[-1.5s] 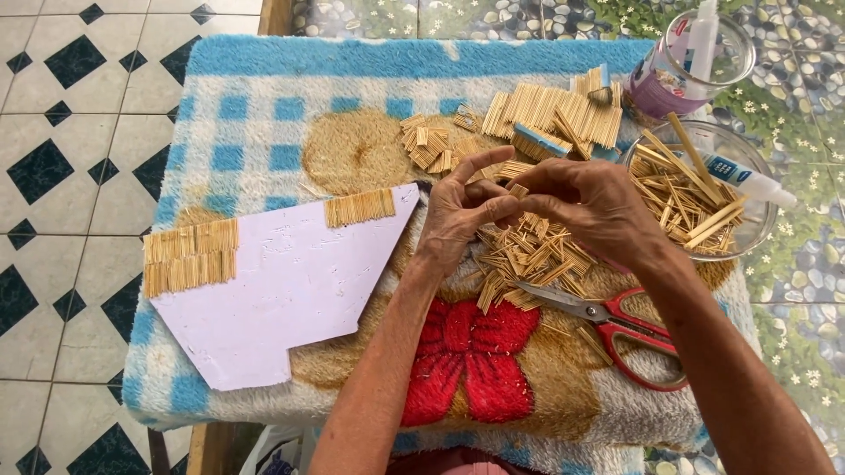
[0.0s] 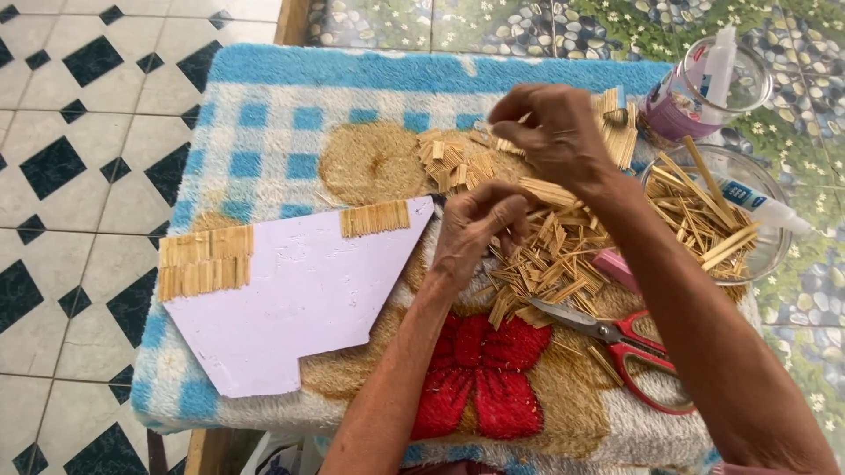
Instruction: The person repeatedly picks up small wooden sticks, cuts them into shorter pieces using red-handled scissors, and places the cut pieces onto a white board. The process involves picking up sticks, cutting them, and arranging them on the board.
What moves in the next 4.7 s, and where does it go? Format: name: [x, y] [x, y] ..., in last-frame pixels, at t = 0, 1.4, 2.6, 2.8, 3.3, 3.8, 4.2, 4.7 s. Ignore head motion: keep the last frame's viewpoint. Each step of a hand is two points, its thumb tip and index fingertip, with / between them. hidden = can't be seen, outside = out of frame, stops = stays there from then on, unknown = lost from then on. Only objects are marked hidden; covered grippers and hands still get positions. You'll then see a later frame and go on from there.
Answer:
red-handled scissors: [611, 332] [611, 332] [611, 332] [611, 332] [611, 332] [614, 333] [616, 337] [644, 339]
short strip of joined wooden sticks: hidden hidden [547, 225] [543, 223] [539, 213] [532, 215] [527, 211] [513, 197]
left hand: [519, 206]/[527, 200] [507, 185]/[513, 191] [538, 215]/[540, 208] [528, 204]/[537, 203] [537, 210]/[532, 205] [530, 216]/[530, 206] stops
right hand: [498, 123]/[492, 126] [574, 236]/[572, 232] [560, 234]/[557, 223] [560, 230]/[559, 221] [564, 239]/[564, 223] [663, 382]/[662, 340] [655, 378]/[653, 334] [670, 393]/[671, 351]

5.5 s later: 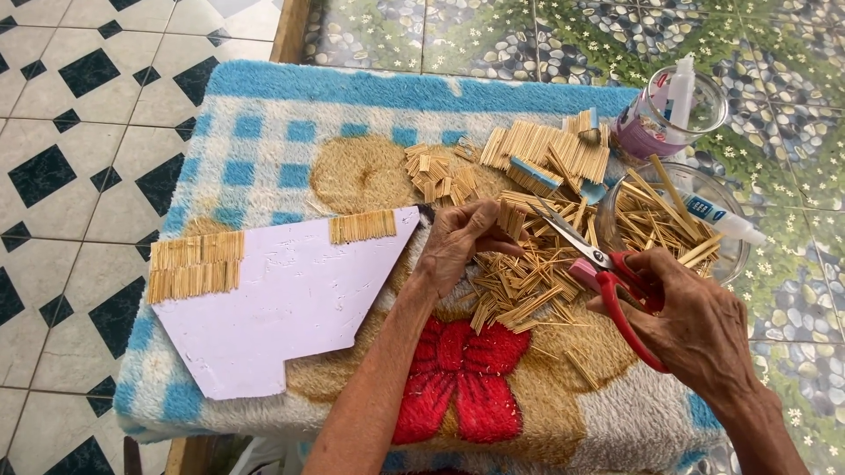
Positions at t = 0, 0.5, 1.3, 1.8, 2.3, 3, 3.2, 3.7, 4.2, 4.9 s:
red-handled scissors: [606, 263] [584, 252] [556, 244] [551, 246] [554, 247] [550, 246] [553, 244] [548, 244] [551, 239] [564, 212]
left hand: [494, 209]/[521, 212] [510, 223]/[515, 220] [509, 226]/[511, 220] [508, 220]/[505, 230] [511, 223]/[510, 230] [515, 232]/[513, 237] [512, 229]/[515, 239] [515, 239]/[521, 240] [515, 241]/[520, 243] [514, 232]/[514, 226]
right hand: [594, 309]/[627, 269] [570, 292]/[607, 248] [557, 282]/[575, 256] [552, 286]/[571, 265] [554, 286]/[573, 262] [544, 281]/[567, 265] [537, 285]/[564, 252] [530, 283]/[569, 258] [537, 293]/[568, 255] [538, 265]/[564, 249]

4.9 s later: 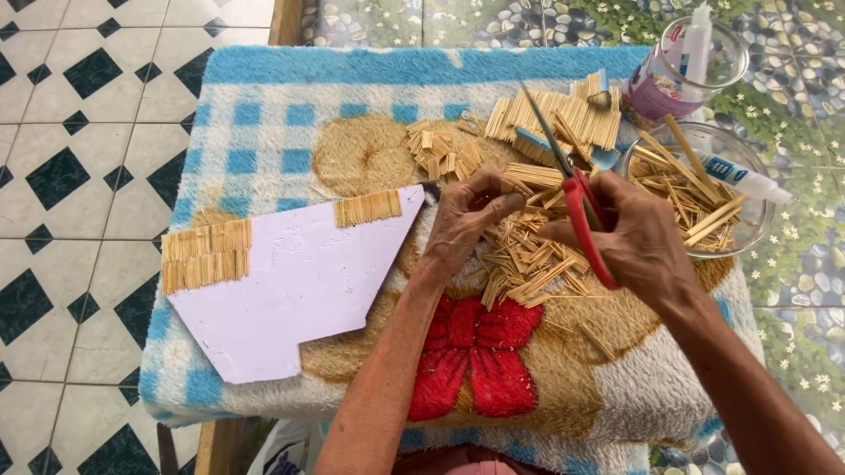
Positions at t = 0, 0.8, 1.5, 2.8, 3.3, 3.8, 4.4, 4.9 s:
red-handled scissors: [572, 178] [581, 154] [577, 216] [562, 208] [557, 211] [557, 213] [557, 211] [574, 207]
left hand: [520, 202]/[520, 196] [526, 202]/[528, 187] [514, 195]/[509, 185] [517, 200]/[523, 197] [516, 202]/[521, 198] [513, 203]/[521, 199] [520, 210]/[527, 205] [522, 215]/[535, 205]
right hand: [547, 235]/[573, 218] [575, 193]/[589, 176] [565, 252]/[593, 218] [541, 276]/[582, 210] [536, 273]/[570, 215] [556, 245]/[575, 228] [555, 257]/[580, 222] [574, 246]/[601, 216]

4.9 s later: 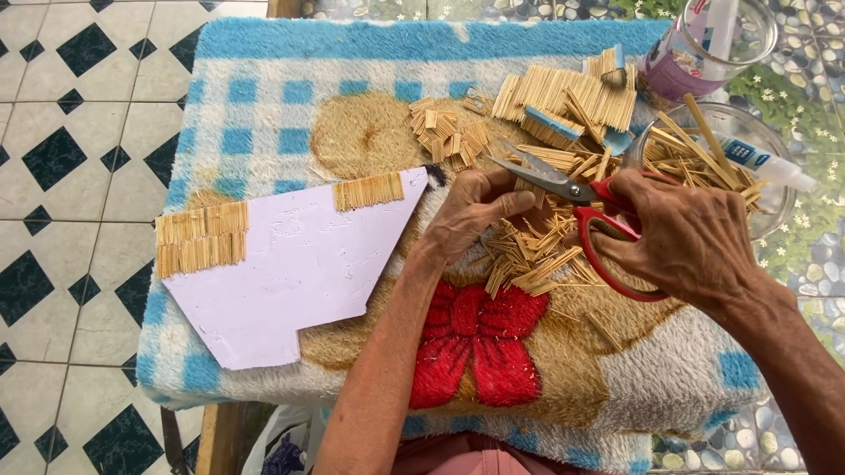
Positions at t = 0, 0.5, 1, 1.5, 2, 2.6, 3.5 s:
red-handled scissors: [586, 193] [582, 199] [573, 196] [570, 195] [572, 205] stops
left hand: [532, 200]/[546, 190] [535, 199]/[548, 198] [529, 194]/[537, 190] [528, 199]/[539, 194] [535, 210]/[545, 206] [535, 213]/[547, 208] [537, 215]/[545, 225]
right hand: [585, 233]/[614, 202] [582, 244]/[608, 200] [561, 268]/[600, 209] [559, 275]/[594, 203] [573, 244]/[601, 218] [570, 265]/[595, 214] [567, 254]/[611, 219]

